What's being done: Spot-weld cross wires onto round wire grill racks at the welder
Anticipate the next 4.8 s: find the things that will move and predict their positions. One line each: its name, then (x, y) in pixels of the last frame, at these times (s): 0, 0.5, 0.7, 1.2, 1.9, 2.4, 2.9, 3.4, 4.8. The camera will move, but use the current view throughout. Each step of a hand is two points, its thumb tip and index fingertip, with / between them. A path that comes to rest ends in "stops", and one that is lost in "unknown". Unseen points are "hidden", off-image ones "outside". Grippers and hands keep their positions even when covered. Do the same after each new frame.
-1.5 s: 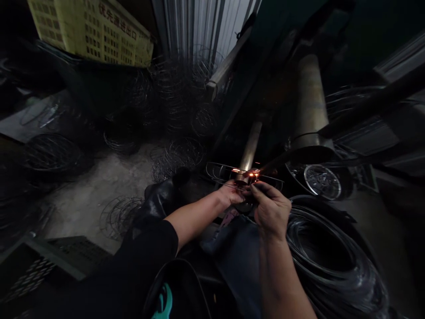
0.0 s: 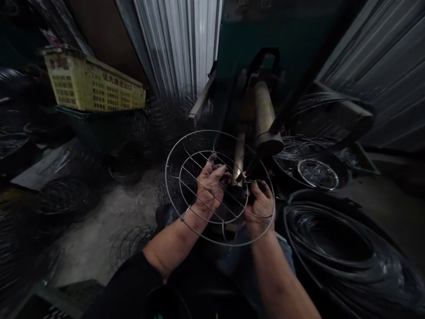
round wire grill rack: (218, 187) (217, 187) (221, 186) (220, 182) (220, 182) (219, 185) (223, 195) (224, 206) (221, 194)
left hand: (227, 168)/(219, 157) (222, 166)/(214, 156) (225, 165)/(217, 155) (221, 162)/(215, 152) (220, 163)/(213, 154) (219, 183)/(215, 166) (220, 192)/(212, 176) (220, 201)/(235, 195) (228, 192)/(234, 178)
right hand: (252, 180)/(257, 182) (251, 175)/(257, 176) (253, 175)/(259, 176) (252, 171)/(261, 176) (249, 188)/(259, 185) (256, 203)/(265, 201) (260, 176)/(270, 176) (254, 171)/(262, 169) (253, 170)/(257, 169)

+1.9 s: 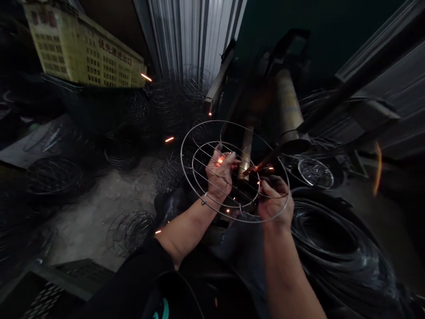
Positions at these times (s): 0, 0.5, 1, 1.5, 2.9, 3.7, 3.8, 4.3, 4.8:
round wire grill rack: (231, 174) (231, 177) (234, 187) (234, 198) (232, 186) (230, 191) (229, 187) (230, 180) (232, 179)
left hand: (236, 154)/(227, 144) (234, 175)/(229, 156) (234, 184)/(225, 166) (234, 193)/(249, 187) (242, 184)/(249, 171) (245, 180)/(249, 169) (244, 176)/(246, 166) (242, 167)/(241, 160) (230, 160)/(238, 157)
right hand: (261, 182)/(270, 179) (270, 198)/(276, 196) (275, 171)/(283, 171) (268, 165)/(275, 163) (266, 164)/(270, 163) (267, 183)/(273, 183) (264, 176)/(269, 175) (262, 162)/(264, 162) (270, 201)/(276, 195)

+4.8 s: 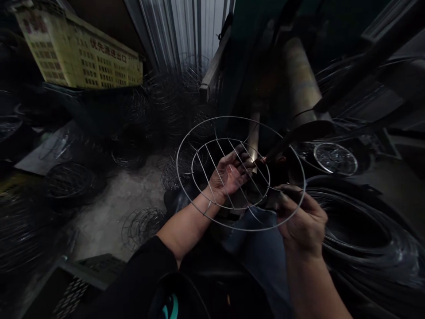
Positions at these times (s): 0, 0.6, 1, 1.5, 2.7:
left hand: (233, 153)/(242, 148) (235, 151)/(244, 152) (181, 199)/(168, 183) (192, 206)/(192, 199) (169, 186)/(178, 189)

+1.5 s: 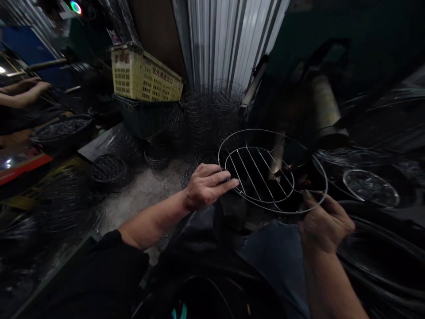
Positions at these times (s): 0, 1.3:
left hand: (229, 187)/(231, 181) (217, 166)/(219, 173)

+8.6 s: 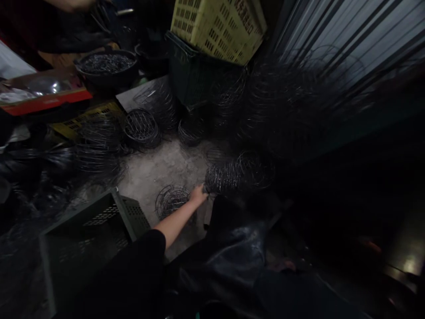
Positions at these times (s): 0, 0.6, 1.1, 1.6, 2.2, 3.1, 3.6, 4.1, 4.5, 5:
round wire grill rack: (254, 168) (265, 171) hidden outside outside outside outside outside outside outside
left hand: (209, 193)/(207, 185) (257, 166)/(264, 167) outside outside outside outside outside outside outside outside

